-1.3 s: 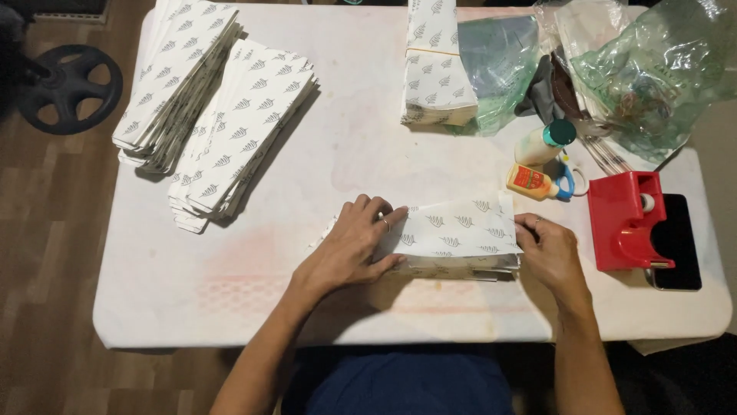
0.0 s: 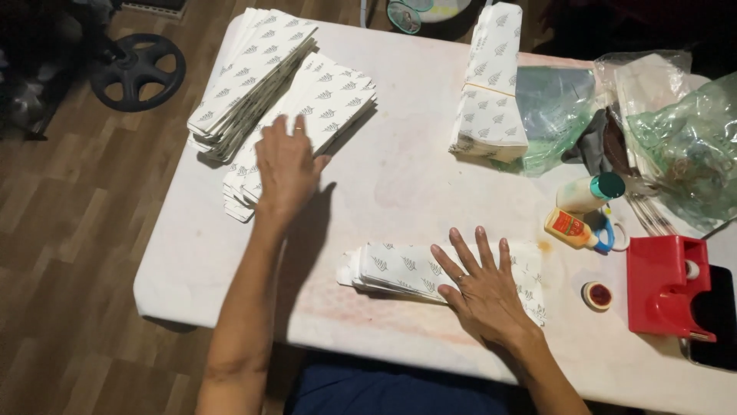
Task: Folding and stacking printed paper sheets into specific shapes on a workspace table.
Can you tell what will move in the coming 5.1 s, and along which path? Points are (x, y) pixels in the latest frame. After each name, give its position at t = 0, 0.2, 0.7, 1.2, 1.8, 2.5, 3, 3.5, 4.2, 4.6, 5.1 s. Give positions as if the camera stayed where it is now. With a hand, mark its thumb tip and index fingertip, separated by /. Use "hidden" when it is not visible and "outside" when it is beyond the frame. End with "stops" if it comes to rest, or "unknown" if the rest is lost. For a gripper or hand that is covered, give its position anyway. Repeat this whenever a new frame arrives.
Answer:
small bunch of leaf-printed paper sheets: (309, 121) (306, 123) (329, 157) (419, 287) (252, 283) (405, 320) (261, 299) (398, 322) (259, 296) (397, 326) (409, 327)
leaf-printed paper sheet: hidden hidden hidden (433, 280) (454, 268) (450, 250) hidden hidden hidden hidden hidden
leaf-printed paper sheet: hidden hidden hidden hidden hidden (424, 316) (463, 274) (451, 253) hidden hidden hidden
leaf-printed paper sheet: hidden hidden hidden hidden hidden hidden hidden (414, 318) (464, 275) (456, 256) hidden
leaf-printed paper sheet: hidden hidden hidden hidden hidden hidden hidden hidden hidden (412, 322) (470, 319)
left hand: (327, 157)/(297, 116) (318, 159)/(287, 131) (328, 187)/(307, 129) (377, 324)/(398, 253) (222, 329)/(221, 265) (373, 362)/(391, 286) (230, 353)/(229, 281) (360, 362)/(377, 289) (230, 356)/(226, 284) (355, 369)/(374, 293) (364, 369)/(383, 293)
right hand: (439, 286)/(434, 248) (438, 288)/(435, 247) (499, 255)/(495, 220) (498, 276)/(503, 263) (543, 283)/(544, 276) (497, 306)/(497, 292) (554, 284)/(557, 271) (479, 314)/(480, 303) (553, 289)/(561, 273) (476, 328)/(475, 298) (505, 315)/(503, 305)

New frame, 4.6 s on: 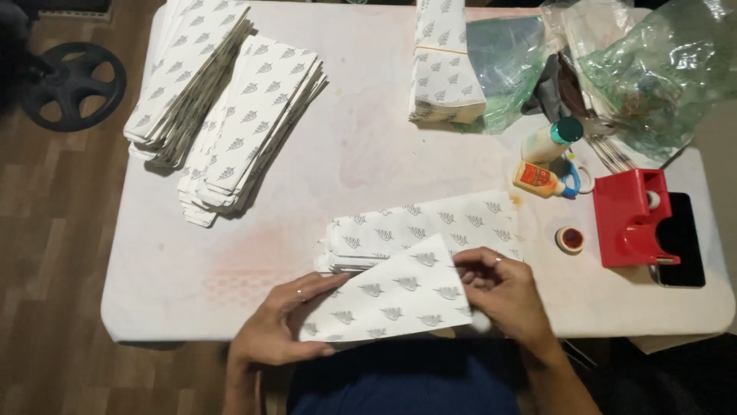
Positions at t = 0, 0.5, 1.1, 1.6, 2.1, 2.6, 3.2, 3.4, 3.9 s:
stack of leaf-printed paper sheets: (420, 226) (420, 226) (420, 226) (420, 226) (420, 226) (420, 226) (424, 234) (421, 240) (428, 246)
small bunch of leaf-printed paper sheets: (368, 304) (376, 303) (331, 306) (374, 302) (288, 299) (238, 287) stops
leaf-printed paper sheet: (389, 297) (446, 284) (428, 228) (428, 228) hidden hidden hidden hidden hidden
leaf-printed paper sheet: hidden hidden hidden (395, 296) (450, 251) (426, 235) hidden hidden hidden
left hand: (337, 353)/(345, 276) (346, 352)/(353, 274) (298, 363)/(299, 285) (343, 354)/(347, 274) (267, 348)/(260, 282) (288, 298)/(244, 235) (379, 281)/(410, 206) (380, 280)/(404, 214) (428, 292)/(418, 208)
right hand: (455, 292)/(450, 263) (480, 274)/(477, 265) (498, 249)/(500, 248) (465, 274)/(461, 260) (509, 259)/(519, 234) (478, 274)/(496, 192) (462, 283)/(424, 206) (435, 291)/(427, 217) (449, 239)/(450, 229)

